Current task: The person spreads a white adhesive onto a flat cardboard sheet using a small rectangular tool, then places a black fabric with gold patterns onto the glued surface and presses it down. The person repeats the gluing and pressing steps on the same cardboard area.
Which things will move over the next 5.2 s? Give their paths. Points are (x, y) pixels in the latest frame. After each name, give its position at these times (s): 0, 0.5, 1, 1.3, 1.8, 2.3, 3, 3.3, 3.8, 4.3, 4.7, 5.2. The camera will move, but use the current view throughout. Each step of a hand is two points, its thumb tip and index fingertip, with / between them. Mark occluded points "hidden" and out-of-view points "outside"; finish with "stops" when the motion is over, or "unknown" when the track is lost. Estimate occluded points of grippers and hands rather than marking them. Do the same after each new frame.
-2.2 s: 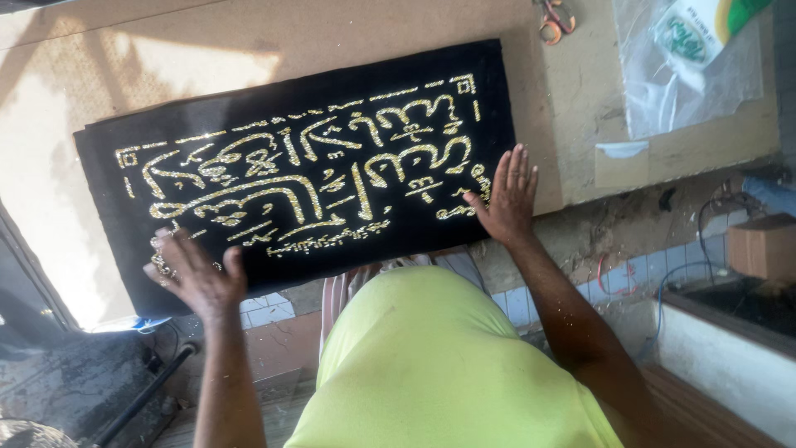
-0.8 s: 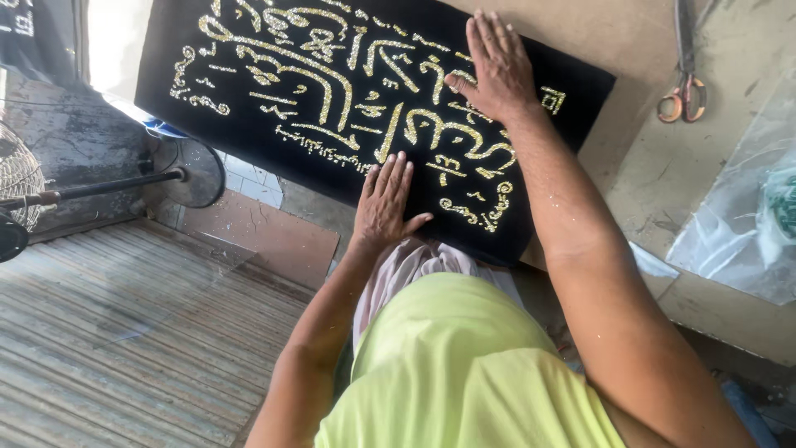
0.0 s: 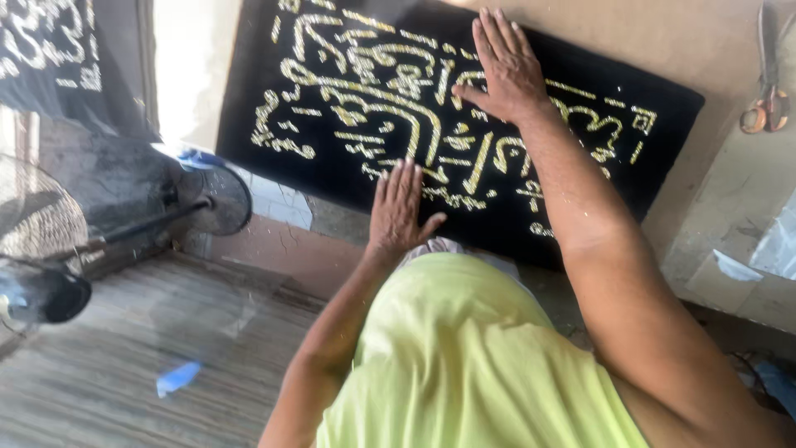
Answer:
black fabric panel with gold calligraphy: (454, 118) (449, 115) (446, 104) (447, 94) (445, 78) (417, 73) (415, 61) (436, 77) (459, 99) (440, 99) (453, 103) (445, 119)
left hand: (443, 216)/(413, 166) (401, 195)/(361, 148) (371, 172)/(322, 130) (368, 170)/(320, 128) (304, 136)/(249, 98) (288, 141)/(237, 95) (282, 140)/(236, 94) (285, 143)/(238, 95) (295, 149)/(249, 99) (294, 130)/(237, 89) (429, 216)/(420, 146) (410, 191)/(421, 164)
right hand: (452, 95)/(478, 24) (402, 75)/(425, 3) (362, 64)/outside (347, 55)/outside (292, 23)/outside (266, 3)/outside outside outside (486, 72)/(538, 29) (620, 95)/(695, 79) (465, 225)/(495, 170) (476, 220)/(483, 195)

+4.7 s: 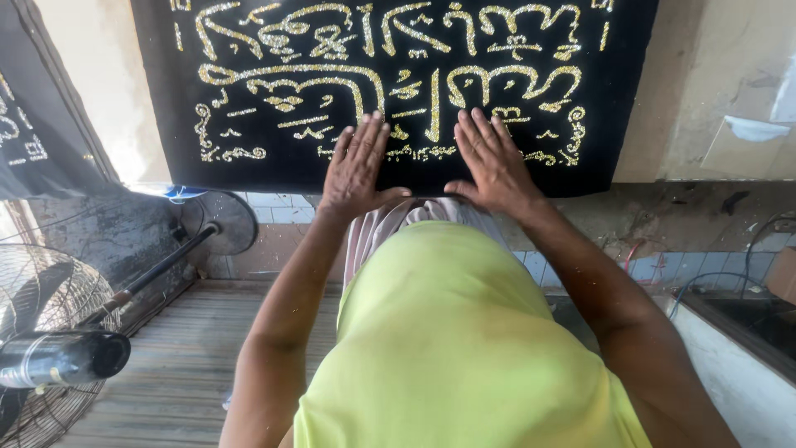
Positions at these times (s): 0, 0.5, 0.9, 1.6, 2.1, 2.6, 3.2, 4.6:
black fabric panel with gold calligraphy: (396, 68) (393, 87) (399, 83) (386, 92) (385, 88) (394, 80) (418, 76) (401, 61)
left hand: (409, 191)/(378, 123) (383, 171)/(386, 141) (413, 189)/(392, 135) (492, 192)/(504, 156) (487, 186)/(508, 155) (435, 176)/(442, 140) (397, 193)/(379, 132) (273, 185)/(236, 124)
right hand: (447, 189)/(461, 124) (457, 181)/(456, 153) (463, 177)/(458, 155) (522, 175)/(518, 155) (497, 191)/(518, 152) (466, 176)/(461, 153) (414, 196)/(420, 145) (289, 191)/(285, 138)

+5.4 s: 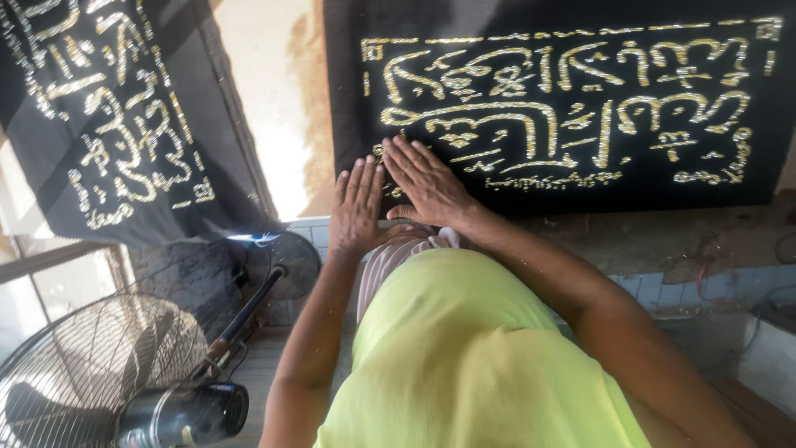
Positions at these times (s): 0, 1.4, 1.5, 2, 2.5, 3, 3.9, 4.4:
black fabric panel with gold calligraphy: (566, 102) (574, 103) (578, 106) (581, 103) (603, 101) (609, 92) (578, 120) (578, 119)
left hand: (412, 227)/(377, 164) (449, 69)/(401, 32) (454, 68)/(407, 30) (442, 70)/(401, 26) (447, 66)/(395, 12) (436, 102)/(373, 60) (420, 191)/(364, 170) (417, 188)/(365, 167)
right hand: (389, 219)/(390, 154) (712, 62)/(795, 30) (714, 59)/(794, 29) (710, 196)/(781, 176) (671, 146)/(743, 125) (693, 139)/(764, 108) (343, 117)/(338, 58) (347, 113)/(345, 53)

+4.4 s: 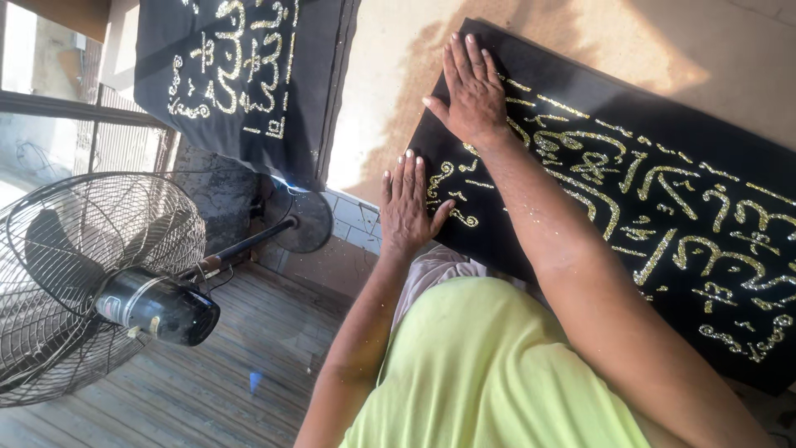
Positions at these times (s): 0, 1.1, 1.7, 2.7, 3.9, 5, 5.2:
black fabric panel with gold calligraphy: (634, 209) (548, 170) (528, 152) (518, 156) outside outside outside
left hand: (452, 198)/(414, 155) (522, 224)/(483, 170) (632, 328)/(635, 266) (513, 284)/(509, 274) (724, 30)/(701, 15) outside outside/(792, 7)
right hand: (424, 98)/(449, 43) outside (717, 369)/(794, 369) (724, 382)/(735, 369) outside/(771, 224) (644, 241)/(714, 199) (651, 242)/(722, 199)

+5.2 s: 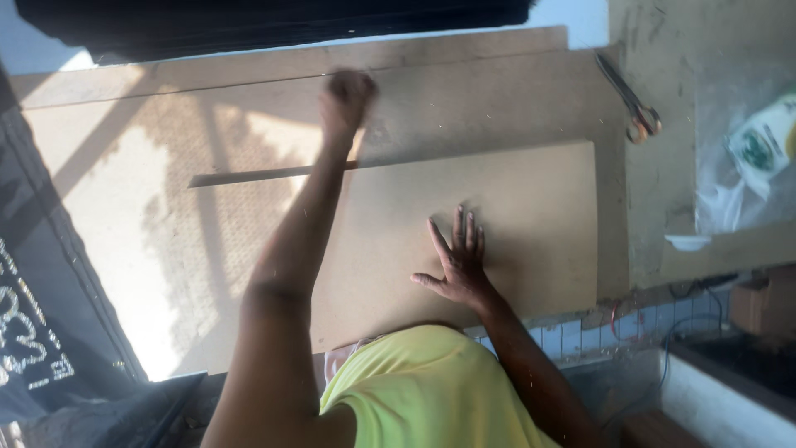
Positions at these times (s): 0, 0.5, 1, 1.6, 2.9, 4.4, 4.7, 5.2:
large brown cardboard sheet: (396, 249) (414, 243) (380, 226) (388, 233) (397, 249) (412, 231) (426, 243) (417, 253)
small rectangular glue spreader: (688, 256) (688, 256) (700, 237) (771, 198) (632, 280) (498, 298) (432, 314) (312, 350)
left hand: (363, 71)/(364, 82) (451, 173)/(435, 147) (416, 168)/(397, 141) (413, 178)/(392, 151) (424, 191)/(407, 165) (249, 266)/(219, 246) (250, 274)/(223, 248) (242, 265)/(230, 246)
right hand: (412, 281)/(430, 221) (612, 235)/(632, 231) (671, 247)/(720, 254) (763, 213)/(776, 208) (629, 293)/(619, 279) (496, 317)/(499, 314) (442, 333)/(446, 332) (332, 368)/(336, 365)

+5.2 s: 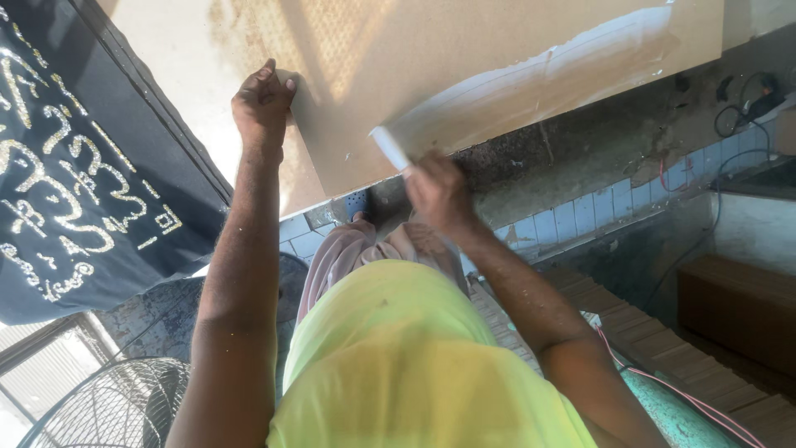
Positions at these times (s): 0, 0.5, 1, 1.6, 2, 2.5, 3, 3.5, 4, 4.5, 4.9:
large brown cardboard sheet: (479, 62) (441, 54) (309, 100) (551, 37) (563, 36) (496, 47) (448, 45) (443, 51) (470, 36) (492, 30) (507, 28)
small rectangular glue spreader: (392, 149) (311, 194) (297, 120) (425, 158) (643, 113) (740, 89) (649, 99) (627, 70) outside outside (358, 130)
left hand: (290, 83)/(271, 66) (274, 88)/(269, 86) (158, 174)/(143, 162) (377, 50)/(367, 35) (410, 51)/(397, 36) (335, 74)/(329, 65) (290, 87)/(284, 80) (282, 86)/(275, 81) (297, 87)/(284, 83) (300, 82)/(287, 79) (301, 79)/(290, 78)
right hand: (411, 176)/(415, 173) (338, 216)/(329, 198) (315, 153)/(312, 142) (452, 173)/(443, 150) (653, 127)/(640, 120) (739, 103)/(724, 101) (660, 117)/(662, 94) (628, 106)/(634, 87) (698, 5)/(695, 3) (633, 9)/outside (384, 145)/(380, 137)

